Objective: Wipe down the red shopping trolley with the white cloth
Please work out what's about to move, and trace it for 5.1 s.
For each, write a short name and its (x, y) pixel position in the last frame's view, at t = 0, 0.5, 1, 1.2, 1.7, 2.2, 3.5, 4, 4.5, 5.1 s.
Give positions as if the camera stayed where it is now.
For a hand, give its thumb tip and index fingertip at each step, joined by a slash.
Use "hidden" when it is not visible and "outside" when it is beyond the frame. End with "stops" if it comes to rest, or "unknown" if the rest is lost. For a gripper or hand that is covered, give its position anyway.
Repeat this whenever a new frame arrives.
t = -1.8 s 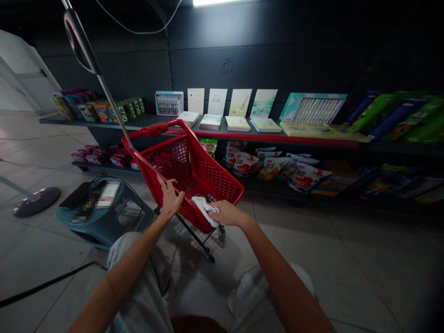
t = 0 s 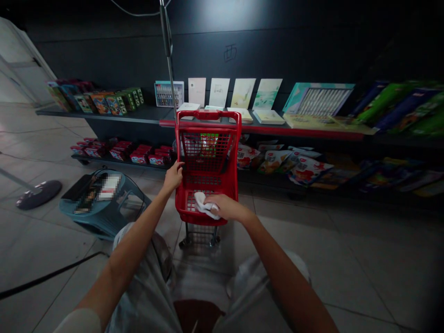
white cloth: (206, 205) (191, 204) (205, 201) (196, 199) (201, 197) (184, 198) (209, 198) (189, 196) (195, 198) (196, 204)
left hand: (182, 168)/(185, 163) (180, 182)/(179, 165) (180, 179)/(180, 163) (181, 178)/(180, 162) (182, 176)/(180, 161) (181, 176)/(180, 161) (182, 190)/(177, 173) (182, 183)/(178, 173) (185, 185)/(180, 173) (186, 186)/(181, 172)
right hand: (210, 210)/(204, 210) (199, 209)/(189, 205) (208, 208)/(202, 204) (206, 207)/(197, 203) (211, 210)/(203, 204) (194, 212)/(182, 203) (216, 204)/(209, 201) (200, 208)/(190, 206) (205, 208)/(196, 204) (194, 221)/(192, 222)

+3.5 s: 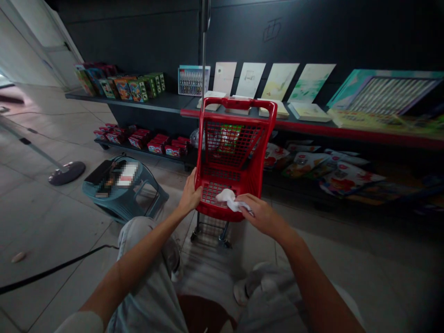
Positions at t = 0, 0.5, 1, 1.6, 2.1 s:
white cloth: (231, 200) (209, 196) (216, 198) (215, 204) (209, 212)
right hand: (239, 208)/(230, 203) (221, 211)/(210, 206) (227, 211)/(216, 205) (211, 222)/(208, 223) (213, 222)/(206, 221)

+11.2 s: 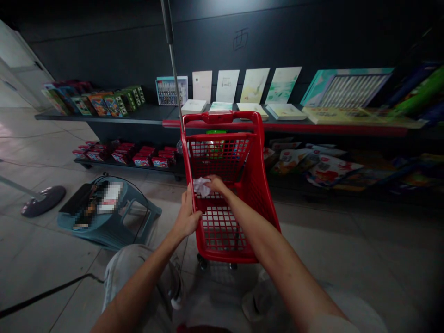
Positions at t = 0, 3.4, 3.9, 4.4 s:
red shopping trolley: (227, 187) (226, 194) (224, 192) (227, 196)
white cloth: (202, 187) hidden (240, 147) (224, 181)

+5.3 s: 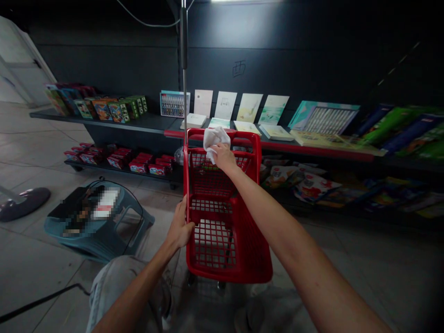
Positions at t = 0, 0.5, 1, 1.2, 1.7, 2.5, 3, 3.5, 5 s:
red shopping trolley: (225, 207) (220, 207) (215, 202) (213, 200) (212, 199) (215, 196) (225, 208) (226, 206) (216, 194)
white cloth: (215, 142) (237, 144) (225, 142) (235, 144) (226, 174) (231, 240) (238, 206) (240, 211) (216, 219)
right hand: (214, 153)/(209, 149) (231, 156)/(229, 150) (231, 155)/(223, 150) (239, 155)/(232, 151) (235, 177)/(233, 177) (232, 235)/(228, 226) (239, 196)/(238, 195) (242, 217)/(242, 209) (221, 219)/(226, 212)

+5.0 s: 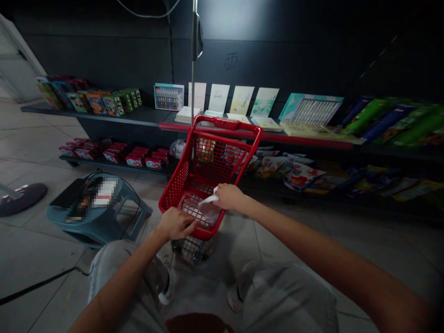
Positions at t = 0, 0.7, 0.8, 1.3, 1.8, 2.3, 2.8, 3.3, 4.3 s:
red shopping trolley: (208, 179) (242, 179) (243, 179) (247, 180) (240, 179) (238, 177) (237, 176) stops
white cloth: (209, 203) (201, 202) (199, 200) (189, 189) (205, 188) (215, 186) (218, 186) (272, 167) (198, 182)
left hand: (196, 223)/(188, 229) (180, 194)/(179, 180) (179, 191)/(179, 178) (182, 186)/(180, 175) (176, 180)/(176, 171) (189, 188)/(190, 190) (184, 182)/(180, 190) (181, 179)/(177, 185) (183, 183)/(180, 190)
right hand: (212, 201)/(218, 196) (209, 201)/(212, 199) (207, 200)/(210, 198) (194, 193)/(191, 189) (210, 193)/(204, 183) (223, 191)/(220, 183) (225, 191)/(220, 183) (283, 169)/(280, 164) (197, 193)/(193, 181)

